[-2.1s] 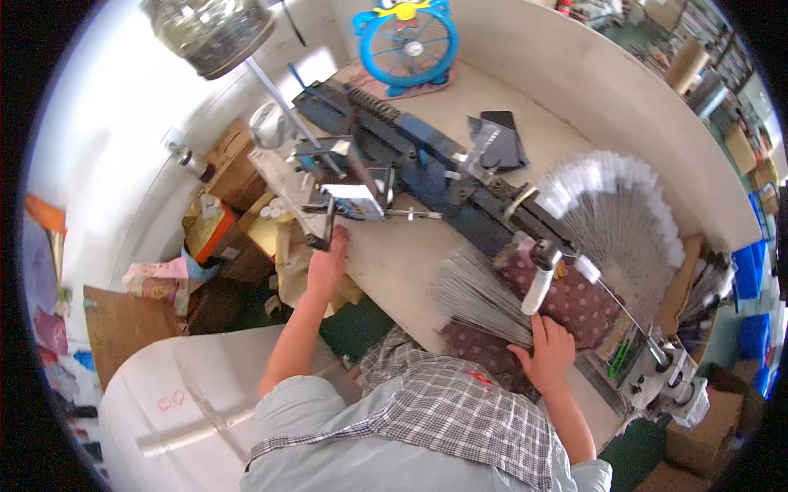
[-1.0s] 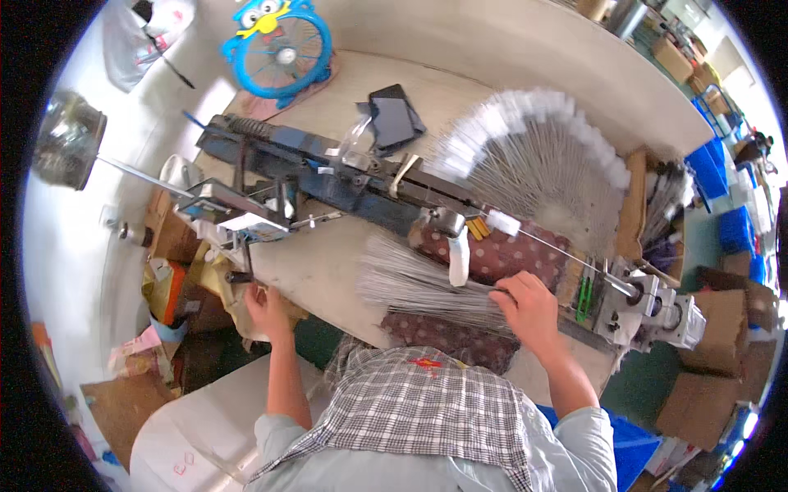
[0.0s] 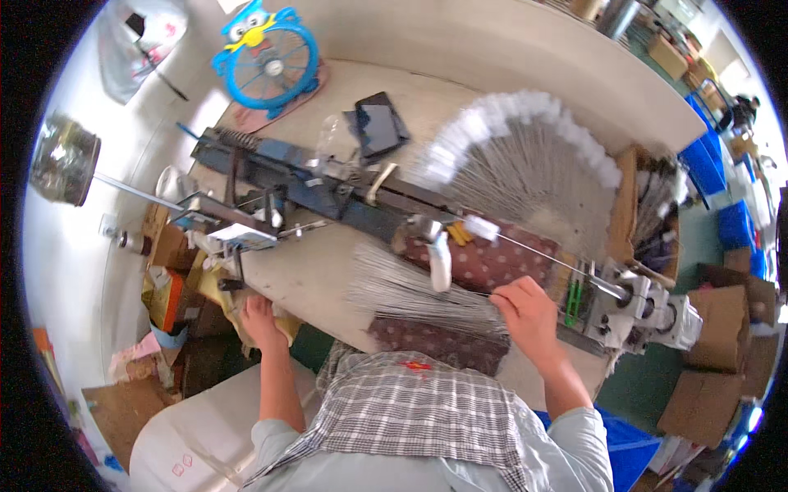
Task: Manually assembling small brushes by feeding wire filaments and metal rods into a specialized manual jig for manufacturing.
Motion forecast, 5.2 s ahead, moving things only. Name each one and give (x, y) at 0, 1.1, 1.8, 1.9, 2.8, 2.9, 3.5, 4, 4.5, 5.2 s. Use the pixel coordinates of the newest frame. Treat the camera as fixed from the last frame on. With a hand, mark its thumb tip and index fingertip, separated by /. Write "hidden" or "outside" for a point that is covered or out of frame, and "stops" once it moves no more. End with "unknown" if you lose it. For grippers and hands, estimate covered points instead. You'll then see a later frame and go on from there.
thin metal wire rod: hidden (636, 159) hidden hidden hidden hidden (509, 251) stops
pile of white-tipped brushes: (520, 160) (520, 160) (520, 160) (520, 160) (520, 160) (520, 160) (534, 152) (548, 140) (544, 146) (538, 156)
left hand: (250, 296)/(257, 292) (537, 304)/(538, 295) (508, 251)/(516, 228) (480, 272)/(482, 254) (442, 256)/(423, 271) (436, 253)/(417, 267) (432, 277)/(423, 263) (366, 277)/(363, 268) (356, 279)/(354, 271) (337, 282)/(334, 276)
right hand: (498, 299)/(501, 295) (635, 269)/(637, 250) (515, 252)/(519, 247) (474, 233)/(478, 229) (447, 226)/(455, 222) (440, 222)/(451, 219) (487, 206)/(484, 203) (530, 185)/(529, 180) (517, 200)/(516, 196) (598, 206)/(603, 206)

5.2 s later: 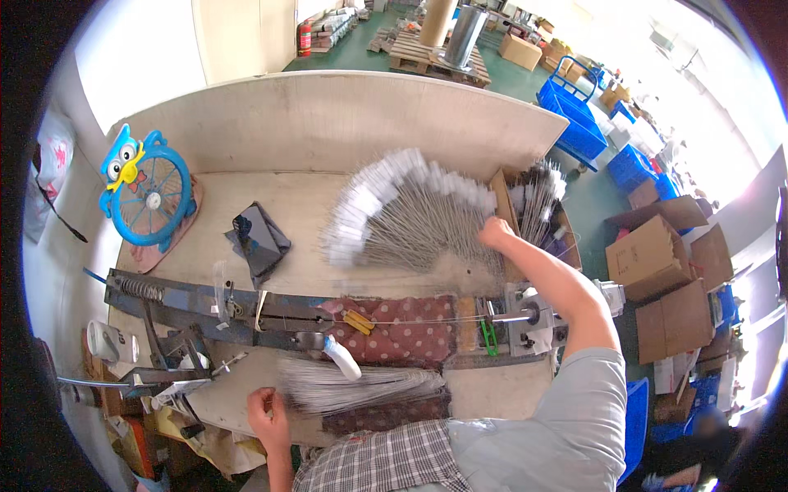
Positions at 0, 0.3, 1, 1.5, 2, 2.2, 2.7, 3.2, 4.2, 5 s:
right hand: (479, 234)/(485, 231) (473, 246)/(480, 242) (466, 229)/(468, 235) (458, 229)/(461, 231) (466, 233)/(473, 231) (461, 233)/(466, 232) (465, 261)/(467, 259) (468, 268)/(472, 267) (490, 256)/(489, 254) (447, 232)/(456, 238)

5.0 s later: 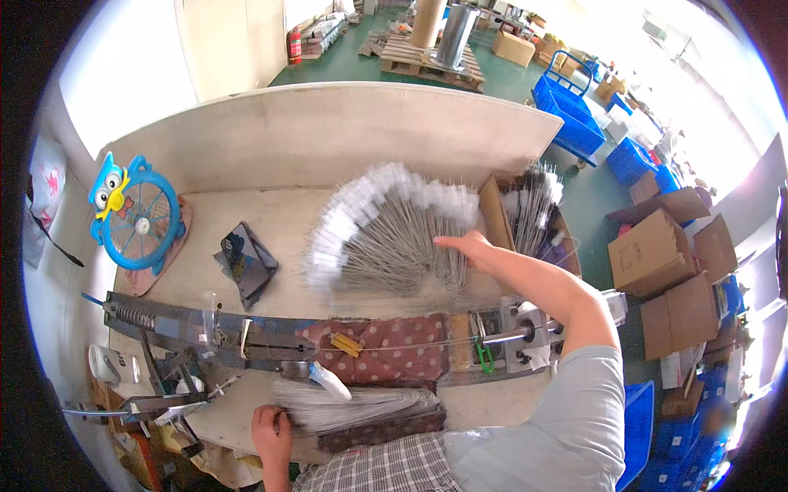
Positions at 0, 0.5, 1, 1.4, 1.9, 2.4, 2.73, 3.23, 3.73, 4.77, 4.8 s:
pile of white-tipped brushes: (393, 229) (395, 229) (397, 223) (374, 231) (371, 228) (371, 229) (365, 234) (365, 232) (359, 237) (383, 216) (382, 215)
right hand: (438, 243)/(449, 248) (458, 234)/(468, 228) (455, 231)/(468, 211) (405, 252)/(414, 226) (394, 255)/(393, 222) (378, 246)/(403, 205) (366, 258)/(390, 197) (364, 231)/(402, 184) (336, 234)/(340, 191) (368, 268)/(342, 228) (367, 273)/(340, 232)

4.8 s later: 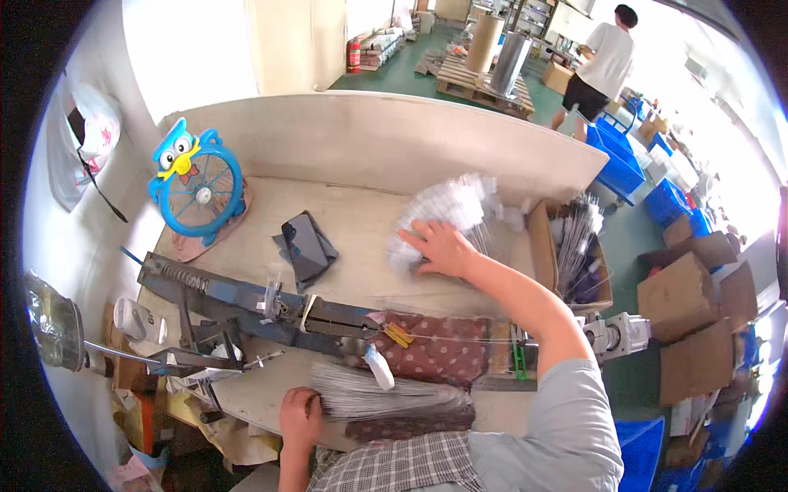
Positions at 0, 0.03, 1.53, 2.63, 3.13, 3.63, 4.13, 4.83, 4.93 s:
small yellow clip tool: (398, 335) (398, 335) (398, 335) (398, 335) (398, 335) (398, 335) (398, 335) (450, 324) (453, 328)
pile of white-tipped brushes: (443, 224) (443, 223) (444, 240) (440, 234) stops
small tuft of white bristles: hidden hidden hidden hidden hidden hidden hidden (411, 345) (421, 330)
left hand: (318, 402)/(314, 397) (317, 402)/(314, 398) (306, 400)/(303, 397) (300, 401)/(297, 398) (304, 397)/(302, 393) (277, 384)/(278, 380) (259, 359)/(269, 360) (406, 354)/(413, 360) (419, 340)/(426, 342)
right hand: (422, 270)/(404, 229) (421, 274)/(402, 232) (495, 209)/(492, 200) (487, 202)/(487, 196) (453, 268)/(434, 257) (463, 261)/(442, 247) (414, 379)/(412, 373) (462, 330)/(460, 319) (463, 333)/(459, 319)

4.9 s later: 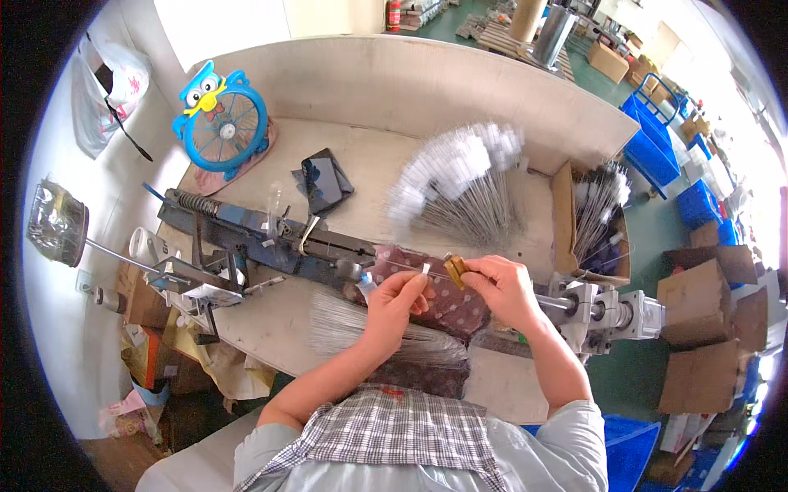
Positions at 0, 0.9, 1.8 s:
small yellow clip tool: (457, 269) (410, 269) hidden
small tuft of white bristles: (425, 269) (399, 262) (389, 261)
left hand: (420, 279)/(429, 283) (394, 271)/(408, 278) (390, 269)/(399, 265)
right hand: (467, 277)/(465, 263) (417, 267)/(417, 259) (412, 281)/(408, 262)

